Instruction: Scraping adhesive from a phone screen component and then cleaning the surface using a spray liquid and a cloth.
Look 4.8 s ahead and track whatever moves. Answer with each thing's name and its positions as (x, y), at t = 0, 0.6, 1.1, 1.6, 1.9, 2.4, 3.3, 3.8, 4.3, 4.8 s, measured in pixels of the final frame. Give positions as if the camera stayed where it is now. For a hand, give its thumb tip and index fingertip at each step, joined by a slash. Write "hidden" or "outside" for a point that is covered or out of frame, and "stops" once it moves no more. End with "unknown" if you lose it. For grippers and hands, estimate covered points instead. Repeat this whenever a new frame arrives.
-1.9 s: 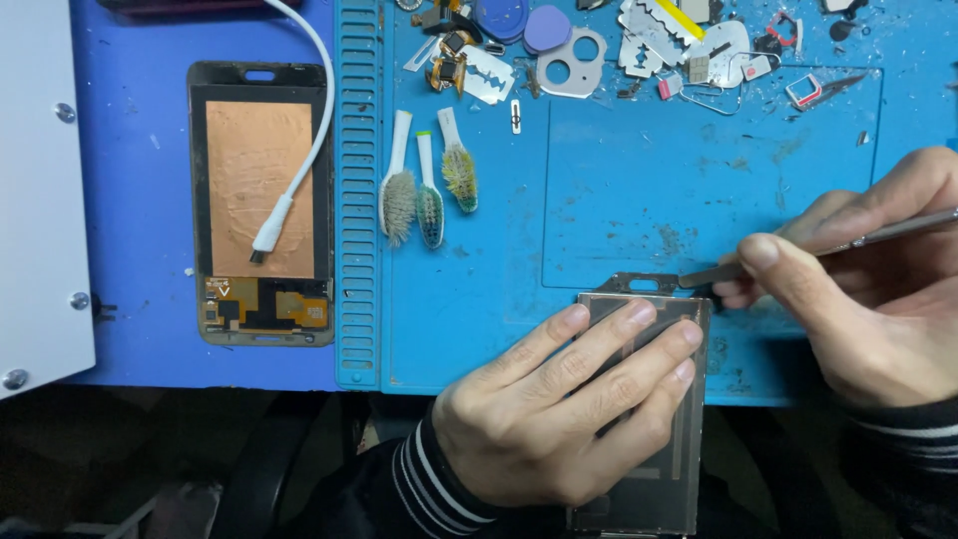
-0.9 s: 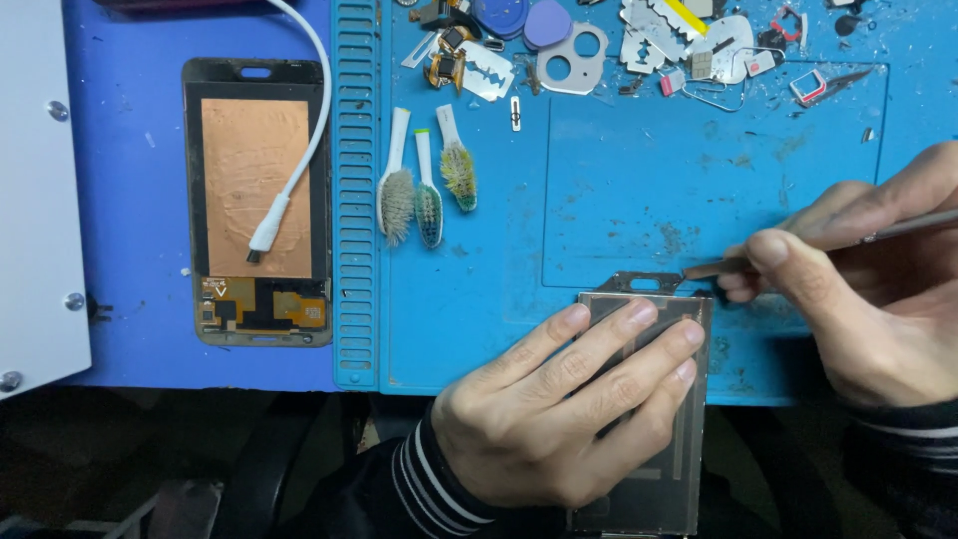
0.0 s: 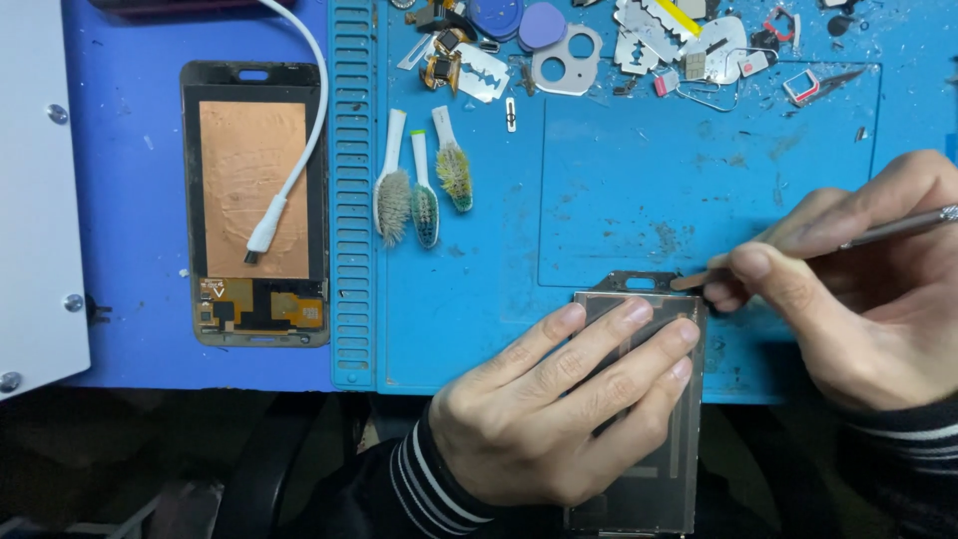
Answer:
metal scraper knife: (829, 247) (843, 242) (849, 247) (794, 274) (790, 267) (774, 266) (770, 275) (770, 286) stops
left hand: (667, 374)/(676, 366) (664, 375)/(676, 365) (666, 371)/(675, 368) (648, 387)/(654, 378) (643, 383)/(646, 378) (636, 396)/(648, 375) stops
right hand: (761, 244)/(823, 205) (759, 243)/(822, 210) (777, 237)/(801, 240) (742, 282)/(788, 250) (736, 274)/(762, 239) (711, 275)/(751, 243) (697, 285)/(756, 253) (699, 290)/(759, 261) (697, 292)/(758, 267) (693, 297)/(757, 275)

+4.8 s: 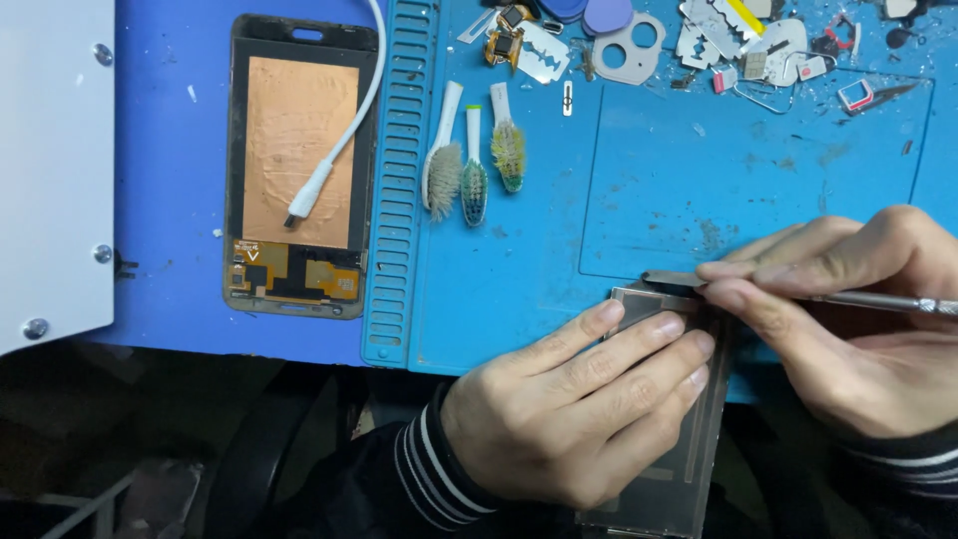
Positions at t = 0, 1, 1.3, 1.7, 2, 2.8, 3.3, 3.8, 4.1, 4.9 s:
metal scraper knife: (811, 293) (828, 279) (838, 285) (812, 286) (831, 286) (820, 288) (810, 291) (822, 293) (831, 295) (845, 256)
left hand: (682, 385)/(699, 367) (678, 389)/(694, 370) (681, 388)/(695, 371) (677, 391)/(693, 373) (678, 388)/(695, 374) (680, 387)/(697, 373) (679, 390)/(698, 372) (678, 391)/(696, 371) (680, 391)/(702, 372) (680, 408)/(709, 379)
right hand: (732, 297)/(805, 277) (749, 279)/(819, 257) (744, 282)/(824, 264) (733, 287)/(806, 268) (735, 281)/(815, 267) (735, 287)/(819, 273) (735, 290)/(820, 280) (744, 283)/(827, 265) (739, 291)/(819, 275) (766, 259)/(855, 218)

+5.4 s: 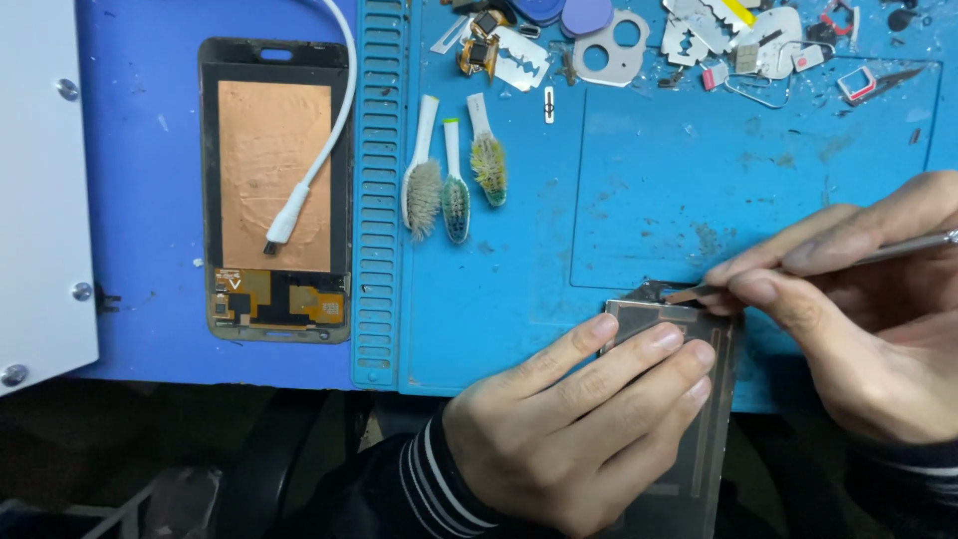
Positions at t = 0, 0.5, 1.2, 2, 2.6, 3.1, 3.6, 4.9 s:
dark phone screen panel: (659, 422) (653, 395) (646, 404) (650, 412) stops
metal scraper knife: (832, 264) (836, 275) (830, 290) (830, 289) (805, 283) (819, 283) (829, 286) (826, 290)
left hand: (682, 399)/(695, 387) (677, 362)/(674, 376) (674, 361)/(664, 383) (675, 376)/(666, 391) stops
right hand: (747, 277)/(817, 228) (765, 285)/(767, 269) (758, 292)/(746, 284) (751, 291)/(770, 277) (731, 288)/(768, 266) (736, 287)/(771, 264) (738, 282)/(766, 287) (753, 283)/(759, 285)

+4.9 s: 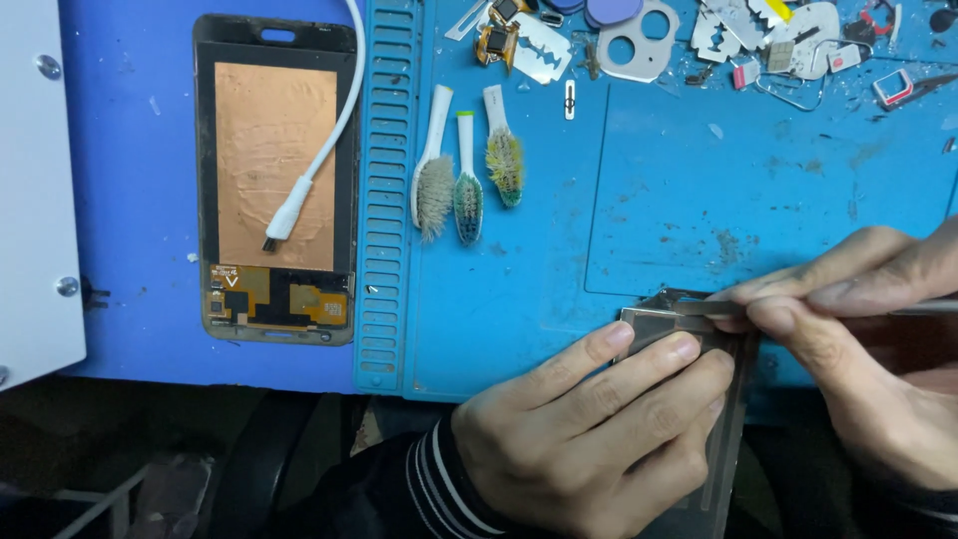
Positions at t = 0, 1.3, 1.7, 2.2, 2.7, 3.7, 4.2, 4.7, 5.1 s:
metal scraper knife: (858, 308) (858, 303) (837, 295) (847, 304) (858, 304) (854, 306) (845, 302) (836, 299) (849, 313)
right hand: (779, 297)/(785, 299) (756, 307)/(828, 274) (745, 301)/(838, 274) (760, 300)/(842, 271) (756, 304)/(826, 280) (753, 302)/(836, 268) (748, 296)/(839, 273) (741, 303)/(834, 276) (745, 307)/(836, 288)

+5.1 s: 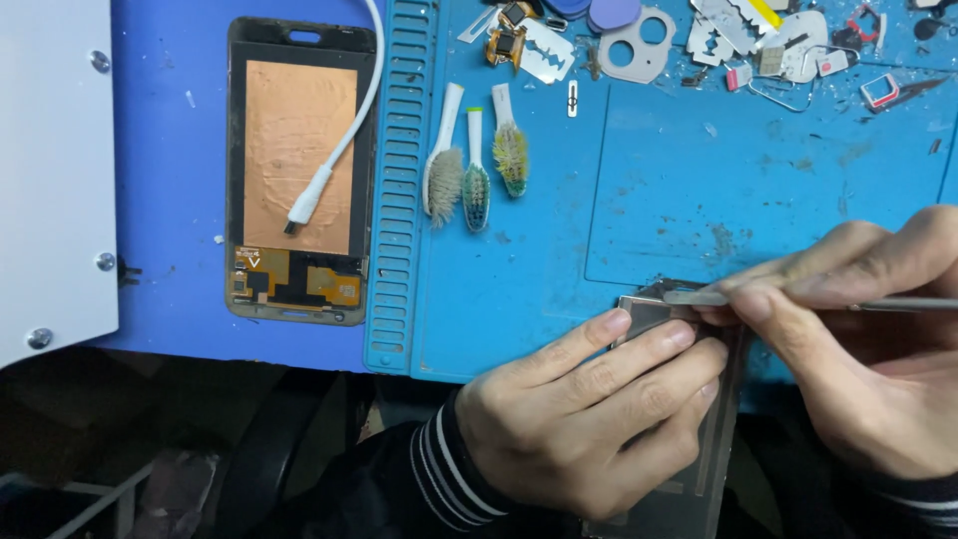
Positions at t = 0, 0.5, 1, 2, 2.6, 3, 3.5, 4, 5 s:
metal scraper knife: (838, 302) (885, 282) (936, 267) (862, 294) (863, 303) (833, 300) (839, 293) (847, 290) (867, 296)
left hand: (692, 383)/(704, 383) (695, 381)/(700, 390) (664, 405)/(719, 411) (689, 398)/(706, 399) (691, 390)/(707, 399) (694, 391)/(706, 392) (693, 397)/(708, 394) (689, 394)/(709, 395) (684, 408)/(712, 395)
right hand: (741, 299)/(826, 278) (841, 266)/(826, 257) (917, 253)/(875, 241) (794, 297)/(812, 280) (777, 312)/(808, 286) (759, 311)/(824, 271) (764, 306)/(833, 272) (769, 302)/(844, 273) (785, 289)/(861, 268)

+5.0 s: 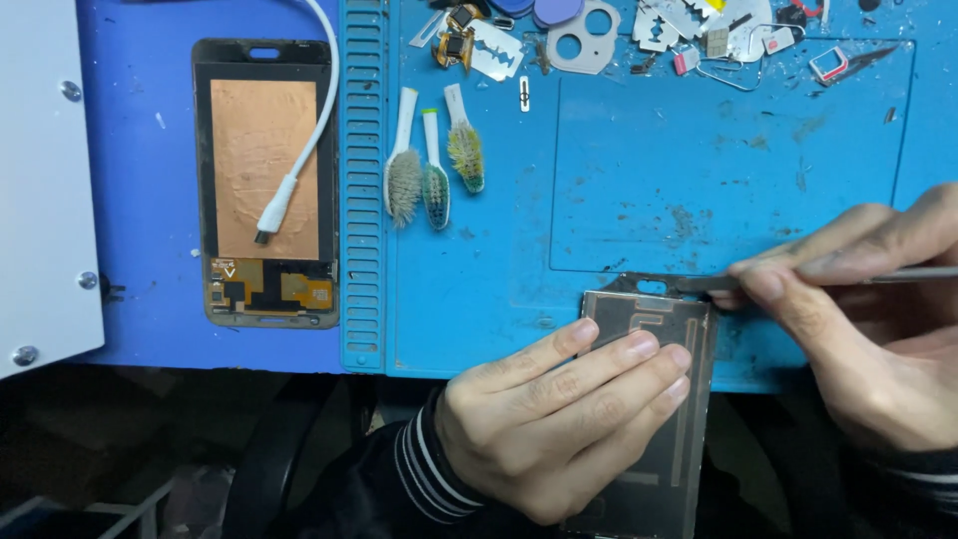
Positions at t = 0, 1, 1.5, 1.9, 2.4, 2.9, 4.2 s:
dark phone screen panel: (638, 412) (635, 411) (633, 414) (635, 416) (631, 415) (639, 414) (587, 306)
metal scraper knife: (832, 277) (812, 264) (798, 274) (797, 280) (791, 278) (793, 280) outside
left hand: (652, 399)/(677, 384) (655, 398)/(678, 385) (657, 396)/(678, 387) (654, 397)/(672, 386) (652, 397)/(674, 385) (657, 396)/(679, 388) (627, 377)/(620, 257)
right hand: (754, 274)/(824, 250) (737, 270)/(806, 239) (729, 281)/(800, 250) (720, 290)/(792, 266) (719, 287)/(790, 265) (721, 288)/(795, 267) (755, 314)/(793, 289)

